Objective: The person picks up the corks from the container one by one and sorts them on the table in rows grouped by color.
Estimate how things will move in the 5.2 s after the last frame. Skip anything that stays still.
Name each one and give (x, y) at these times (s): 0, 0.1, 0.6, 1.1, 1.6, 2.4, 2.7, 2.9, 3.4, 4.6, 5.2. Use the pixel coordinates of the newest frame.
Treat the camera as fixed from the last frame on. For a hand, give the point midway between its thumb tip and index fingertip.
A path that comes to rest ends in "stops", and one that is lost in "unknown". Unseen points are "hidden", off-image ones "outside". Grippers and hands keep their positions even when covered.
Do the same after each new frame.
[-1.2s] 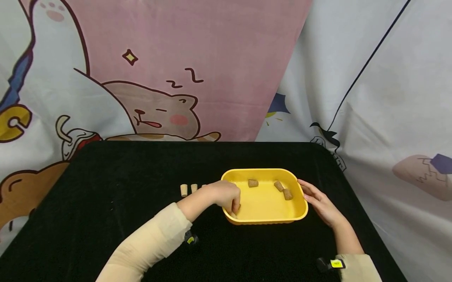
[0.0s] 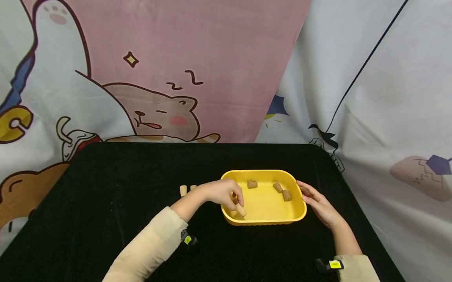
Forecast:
light tan cork: (241, 210) (242, 208) (240, 198) (223, 188) (198, 179) (174, 183) (171, 186) (170, 188) stops
left hand: (244, 210) (244, 208) (243, 197) (226, 188) (202, 178) (179, 181) (176, 184) (175, 185) (176, 189) (179, 181) (209, 181)

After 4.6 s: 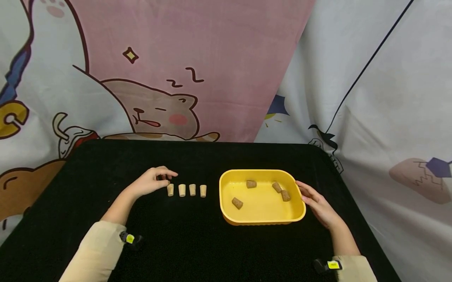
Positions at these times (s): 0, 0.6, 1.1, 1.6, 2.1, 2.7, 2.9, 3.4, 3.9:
brown cork: (237, 203) (237, 203) (237, 203) (237, 203) (237, 203) (237, 204) (238, 204) (242, 199) (244, 187)
left hand: (178, 180) (208, 181) (236, 190) (247, 199) (244, 202) (244, 205) (244, 206) (249, 200) (251, 187)

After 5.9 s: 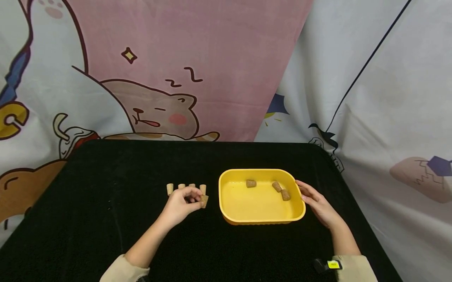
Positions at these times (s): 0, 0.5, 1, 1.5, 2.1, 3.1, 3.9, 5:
left hand: (207, 201) (207, 208) (207, 208) (206, 206) (217, 192) (256, 186) (255, 185) (255, 182)

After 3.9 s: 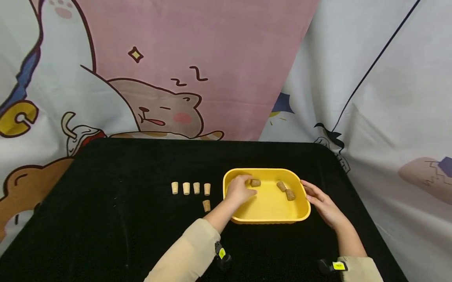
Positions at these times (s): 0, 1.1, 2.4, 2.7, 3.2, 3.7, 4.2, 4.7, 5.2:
brown cork: (256, 183) (257, 182) (265, 177) (266, 174) (260, 168) (239, 177) (214, 187) (201, 199) (195, 206)
left hand: (260, 184) (260, 181) (268, 178) (269, 175) (261, 168) (241, 177) (219, 185) (207, 196) (201, 203)

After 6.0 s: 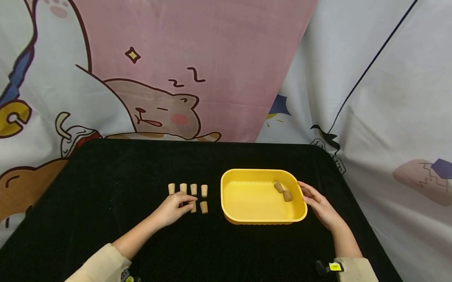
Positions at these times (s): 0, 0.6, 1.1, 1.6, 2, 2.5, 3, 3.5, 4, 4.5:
left hand: (200, 205) (199, 204) (200, 197) (231, 189) (258, 189) (276, 187) (284, 188) stops

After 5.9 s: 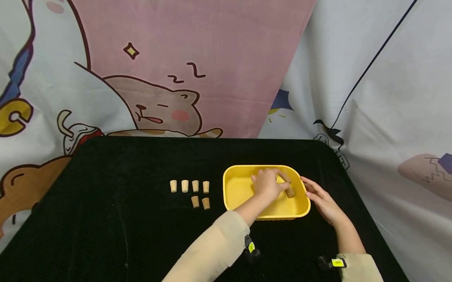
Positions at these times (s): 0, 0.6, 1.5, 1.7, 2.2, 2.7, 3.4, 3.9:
brown cork: (285, 177) (280, 170) (240, 178) (226, 180) (200, 189) (185, 199) stops
left hand: (294, 182) (286, 174) (244, 182) (231, 185) (205, 192) (190, 202) (187, 206) (187, 205)

